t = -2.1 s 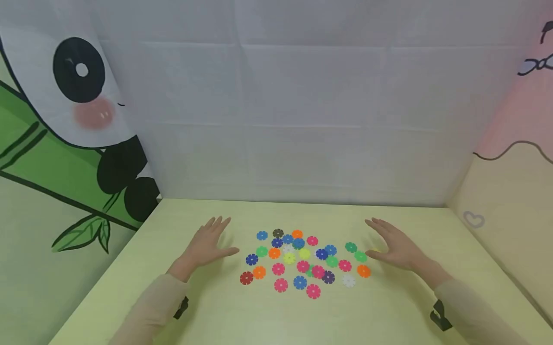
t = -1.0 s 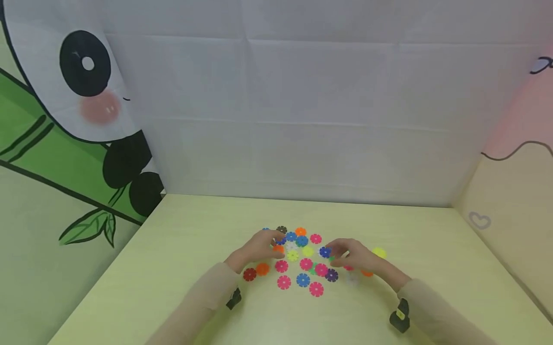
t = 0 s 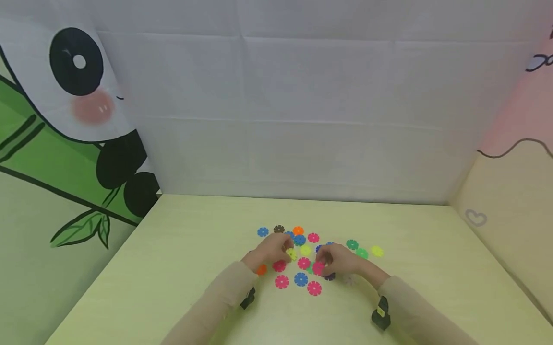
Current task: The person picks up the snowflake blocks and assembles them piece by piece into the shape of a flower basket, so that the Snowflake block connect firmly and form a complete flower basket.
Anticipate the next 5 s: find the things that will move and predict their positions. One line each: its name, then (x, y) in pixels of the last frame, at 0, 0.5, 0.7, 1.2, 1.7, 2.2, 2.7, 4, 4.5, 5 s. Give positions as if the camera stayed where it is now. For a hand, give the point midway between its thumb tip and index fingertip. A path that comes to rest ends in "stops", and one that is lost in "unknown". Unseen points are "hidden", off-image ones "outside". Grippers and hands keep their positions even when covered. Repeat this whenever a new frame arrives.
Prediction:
yellow snowflake block: (291, 254) (294, 246) (298, 247) (297, 248) (295, 246) (284, 246) (285, 253) (298, 256) (286, 250) (277, 252)
pink snowflake block: (318, 267) (316, 245) (310, 243) (305, 245) (303, 242) (291, 242) (293, 248) (294, 249) (280, 247) hidden
light green snowflake block: (333, 259) (333, 259) (333, 259) (333, 259) (333, 259) (333, 259) (333, 255) (305, 255) (294, 245) (286, 248)
left hand: (284, 254) (287, 244) (289, 245) (288, 245) (285, 243) (277, 242) (280, 248) (290, 252) (277, 249) (269, 253)
right hand: (310, 267) (309, 245) (304, 242) (297, 245) (301, 241) (322, 256) (323, 253) (300, 254) (325, 255) (338, 263)

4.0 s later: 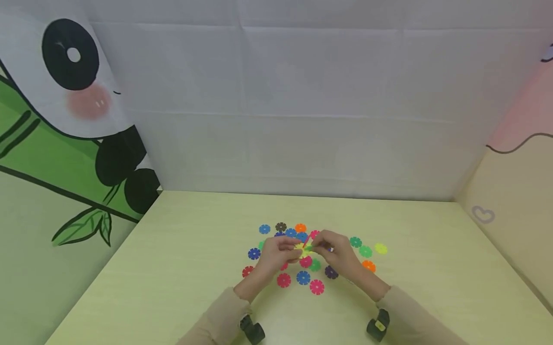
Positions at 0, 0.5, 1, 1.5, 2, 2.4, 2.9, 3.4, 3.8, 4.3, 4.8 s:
yellow snowflake block: (302, 249) (290, 244) (281, 247) (296, 241) (302, 241) (304, 242) (280, 241) (274, 250) (284, 245) (296, 237) (298, 237)
pink snowflake block: (298, 242) (283, 241) hidden hidden hidden hidden hidden hidden hidden hidden hidden
light green snowflake block: (309, 248) (297, 239) (290, 242) (299, 239) (310, 235) (311, 235) (268, 243) hidden hidden hidden hidden
pink snowflake block: hidden hidden (350, 253) (320, 241) (312, 242) (313, 243) (292, 240) (285, 249) (293, 242) (302, 230) (303, 230)
dark blue snowflake block: (325, 242) (325, 242) (325, 242) (325, 242) (325, 242) (325, 242) (325, 242) (325, 239) (323, 234) (310, 238) (312, 237)
left hand: (294, 246) (281, 242) (272, 247) (289, 239) (294, 239) (296, 241) (273, 240) (265, 249) (274, 243) (286, 234) (289, 236)
right hand: (304, 248) (327, 248) (340, 255) (312, 243) (304, 243) (305, 243) (314, 235) (316, 241) (314, 236) (302, 241) (302, 240)

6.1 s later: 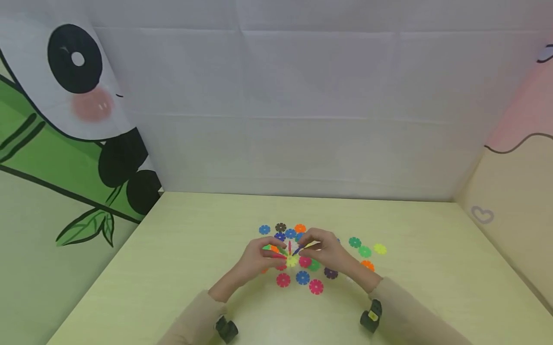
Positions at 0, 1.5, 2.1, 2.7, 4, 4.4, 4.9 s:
yellow snowflake block: (292, 260) (288, 249) (292, 246) (293, 250) (277, 248) (280, 248) (283, 244)
light green snowflake block: (283, 251) (278, 242) (282, 240) (284, 243) (264, 247) (267, 246) (270, 243)
pink snowflake block: (289, 247) (284, 237) (288, 236) (290, 240) (270, 242) (272, 240) (275, 236)
dark blue snowflake block: (297, 250) (291, 238) (295, 237) (297, 240) (277, 238) (280, 237) (282, 233)
blue snowflake block: (300, 238) (304, 237) (301, 242) (302, 246) (283, 240) (286, 238) (289, 234)
left hand: (279, 253) (275, 243) (279, 240) (281, 244) (268, 246) (272, 245) (273, 241)
right hand: (292, 249) (297, 239) (294, 245) (295, 247) (295, 232) stops

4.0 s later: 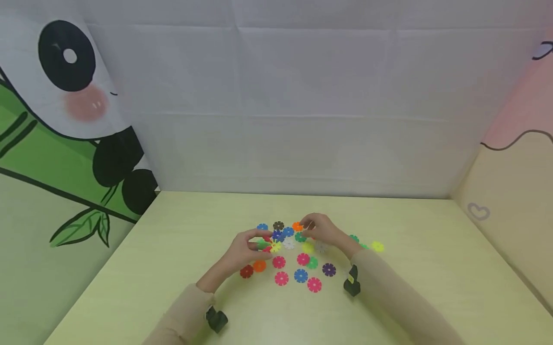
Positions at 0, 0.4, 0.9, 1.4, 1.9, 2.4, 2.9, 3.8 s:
yellow snowflake block: (276, 246) (278, 245) (281, 242) (287, 237) (288, 240) (289, 243) (289, 254) (275, 248)
light green snowflake block: (263, 245) (265, 244) (268, 241) (274, 237) (274, 240) (276, 243) (279, 255) (267, 252)
pink snowflake block: (268, 240) (270, 238) (273, 234) (278, 231) (280, 233) (280, 237) (278, 248) (263, 246)
dark blue snowflake block: (276, 236) (278, 235) (280, 231) (284, 227) (286, 229) (285, 233) (283, 245) (267, 241)
blue snowflake block: (282, 238) (284, 236) (287, 232) (291, 229) (292, 231) (292, 234) (289, 242) (275, 238)
dark green snowflake block: (300, 237) (300, 236) (303, 232) (299, 232) (296, 237) (295, 238) (296, 246) (282, 239)
left hand: (266, 244) (270, 243) (272, 239) (275, 233) (278, 235) (279, 237) (279, 246) (265, 242)
right hand: (293, 230) (291, 237) (294, 233) (293, 234) (289, 239) (290, 241) (289, 247) (291, 221)

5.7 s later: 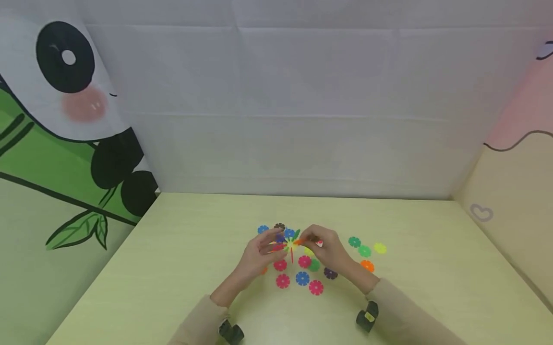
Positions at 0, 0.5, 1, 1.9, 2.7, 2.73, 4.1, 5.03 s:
yellow snowflake block: (290, 243) (275, 244) (260, 254) (275, 248) (283, 242) (283, 242) (289, 249) (272, 243)
pink snowflake block: (292, 256) (279, 256) (264, 264) (279, 258) (289, 254) (289, 254) (299, 256) (278, 254)
light green snowflake block: hidden hidden hidden hidden (279, 258) (279, 258) (292, 260) (269, 257)
pink snowflake block: (277, 247) (266, 250) hidden hidden hidden hidden hidden hidden
dark blue snowflake block: (280, 240) (263, 244) (247, 251) (263, 247) (271, 242) (271, 242) (278, 251) (260, 244)
blue snowflake block: (287, 234) (269, 238) (255, 246) (269, 240) (275, 237) (275, 237) (280, 242) (264, 236)
dark green snowflake block: (296, 234) (277, 235) (262, 244) (277, 237) (283, 232) (283, 232) (287, 236) (274, 233)
orange snowflake block: (299, 241) (283, 240) (268, 249) (283, 242) (291, 236) (291, 236) (295, 238) (280, 237)
light blue snowflake block: (290, 233) (290, 233) (288, 236) (299, 236) (295, 246) (295, 246) (299, 247) (283, 246)
left hand: (278, 238) (268, 241) (255, 249) (268, 242) (275, 237) (275, 237) (277, 244) (263, 235)
right hand: (292, 242) (289, 233) (282, 232) (295, 233) (293, 245) (293, 245) (293, 247) (293, 235)

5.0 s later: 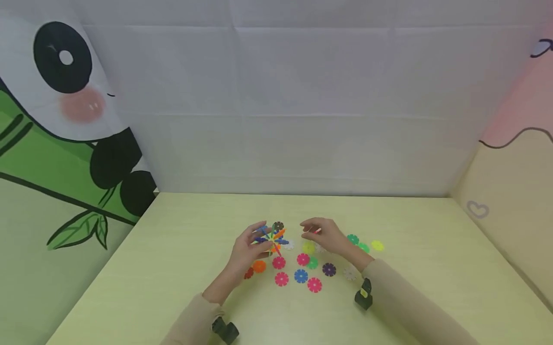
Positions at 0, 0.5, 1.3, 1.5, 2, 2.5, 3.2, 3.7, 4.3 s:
yellow snowflake block: (272, 239) (268, 240) (279, 243) (278, 243) (280, 242) (286, 254) (280, 256) (282, 253) (284, 250)
pink snowflake block: (278, 250) (273, 251) (281, 253) (282, 253) (284, 253) (294, 258) (290, 261) (292, 257) (295, 254)
light green snowflake block: (270, 253) (266, 252) (274, 256) (275, 256) (277, 256) (290, 266) (284, 267) (288, 265) (290, 261)
dark blue snowflake block: (260, 241) (256, 241) (266, 241) (266, 241) hidden hidden (269, 263) (271, 262) (274, 259)
blue snowflake block: (264, 232) (262, 232) (273, 235) (271, 235) (273, 235) (274, 249) (268, 252) (270, 250) (272, 248)
dark green snowflake block: (274, 229) (271, 230) (281, 232) (279, 233) (281, 231) (281, 245) (273, 247) (276, 244) (278, 241)
orange snowflake block: (280, 233) (277, 236) (287, 239) (286, 239) (288, 237) (288, 245) (281, 247) (283, 245) (284, 242)
light blue snowflake block: (283, 241) (280, 246) (288, 248) (288, 247) (289, 247) (295, 249) (288, 250) (291, 249) (292, 245)
white snowflake block: (289, 245) (289, 243) (295, 231) (295, 231) (293, 232) (291, 234) (283, 237) (286, 236) (287, 231)
pink snowflake block: hidden hidden hidden hidden hidden hidden (316, 235) (314, 237) (302, 236)
left hand: (263, 231) (259, 232) (268, 234) (269, 233) (273, 232) (276, 240) (271, 247) (273, 244) (275, 240)
right hand: (293, 231) (280, 244) (288, 229) (287, 230) (286, 230) (285, 231) (309, 234) (306, 235) (294, 236)

